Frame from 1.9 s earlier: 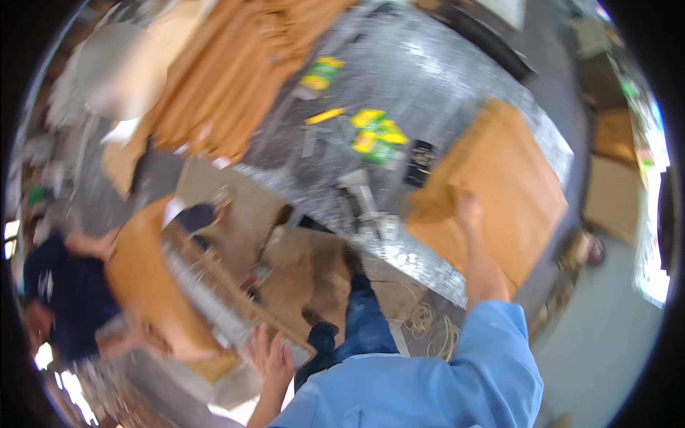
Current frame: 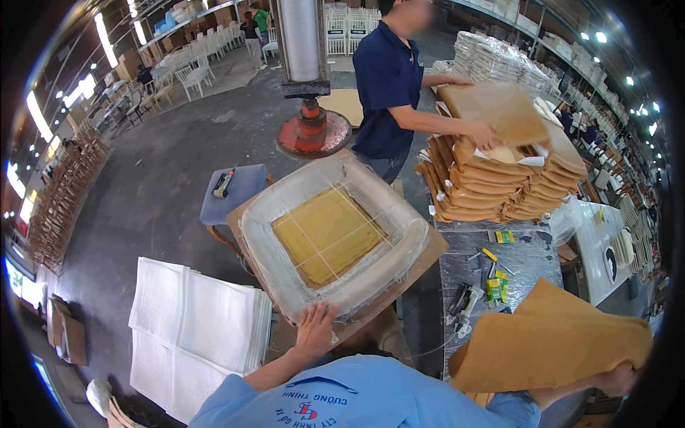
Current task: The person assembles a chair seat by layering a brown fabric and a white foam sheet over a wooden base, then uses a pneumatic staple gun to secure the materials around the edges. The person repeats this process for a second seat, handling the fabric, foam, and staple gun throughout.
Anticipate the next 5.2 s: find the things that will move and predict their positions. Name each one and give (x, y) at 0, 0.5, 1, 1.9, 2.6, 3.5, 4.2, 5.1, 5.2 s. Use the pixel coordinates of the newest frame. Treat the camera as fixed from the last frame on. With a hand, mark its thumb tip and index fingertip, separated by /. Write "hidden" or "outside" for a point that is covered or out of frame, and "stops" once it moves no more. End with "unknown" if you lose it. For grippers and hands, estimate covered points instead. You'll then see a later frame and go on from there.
brown fabric sheet: hidden (538, 261) (501, 232) (342, 154) (321, 149) (333, 249) (338, 255) (345, 241) (345, 239)
square seat mold on wooden board: (332, 235) (330, 238) (265, 313) stops
left hand: (328, 328)/(335, 305) (294, 317)/(292, 297) (325, 261)/(350, 272) (218, 79)/(230, 83) (218, 131)/(229, 136) (238, 289)/(246, 289) (238, 291)/(246, 290) (243, 295)/(248, 293) (238, 312)/(242, 310)

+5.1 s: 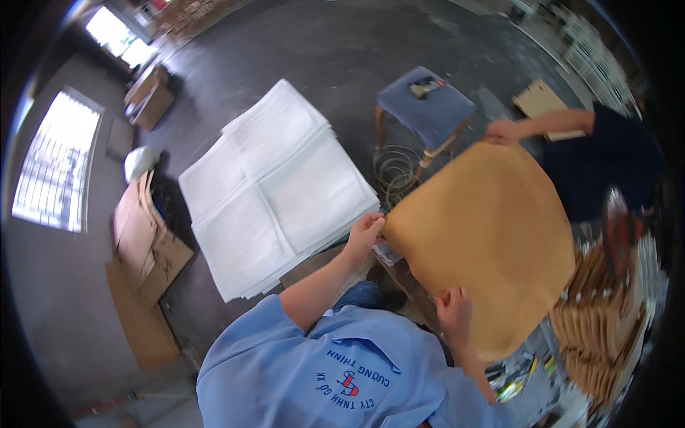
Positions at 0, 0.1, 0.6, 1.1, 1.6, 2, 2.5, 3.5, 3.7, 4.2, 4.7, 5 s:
brown fabric sheet: (487, 244) (490, 243) (506, 252) (546, 269) hidden hidden hidden (489, 241) stops
wooden seat base with white foam sheet: (275, 128) (275, 128) (275, 128) (275, 128) (280, 132) (291, 143) (288, 138) (217, 75) (274, 67) (423, 201) (515, 226) (526, 235)
left hand: (381, 217)/(384, 216) (361, 226)/(364, 224) (295, 266)/(291, 267) (280, 191)/(269, 173) (267, 158)/(268, 153) (291, 187)/(288, 167) (282, 176)/(288, 159) (53, 124)/(60, 76) (75, 54)/(103, 10) (384, 20)/(397, 14) (402, 103)/(414, 130) (409, 115)/(439, 141)
right hand: (437, 298)/(447, 296) (440, 298)/(448, 296) (450, 302)/(459, 296) (463, 325)/(478, 321) (467, 322)/(483, 319) (467, 332)/(482, 330) (468, 329)/(483, 327) (452, 201)/(453, 194) (397, 153)/(386, 136) (441, 306)/(437, 267) (518, 338)/(511, 308) (547, 338)/(542, 306)

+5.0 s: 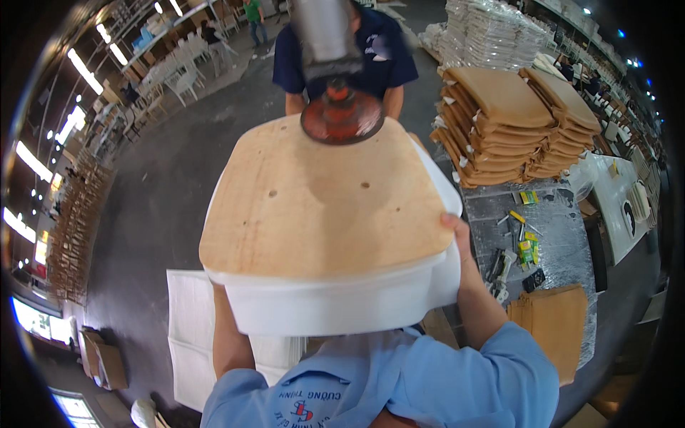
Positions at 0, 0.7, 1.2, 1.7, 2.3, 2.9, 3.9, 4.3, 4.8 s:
wooden seat base with white foam sheet: (326, 203) (347, 169) (358, 201) (359, 211) (360, 212) (360, 215) (360, 213) (367, 213) (368, 215)
left hand: (209, 233)/(242, 223) (212, 221)/(248, 204) (272, 249)/(275, 239) (291, 273)/(291, 260) (291, 270)/(291, 265) (293, 274)/(289, 268) (290, 274)/(283, 278) (287, 270)/(282, 275) (279, 266)/(278, 270)
right hand: (442, 216)/(414, 208) (461, 177)/(441, 172) (442, 217)/(436, 214) (428, 241)/(435, 218) (429, 246)/(438, 217) (430, 249)/(445, 221) (432, 249)/(440, 238) (452, 233)/(448, 233) (455, 229)/(454, 230)

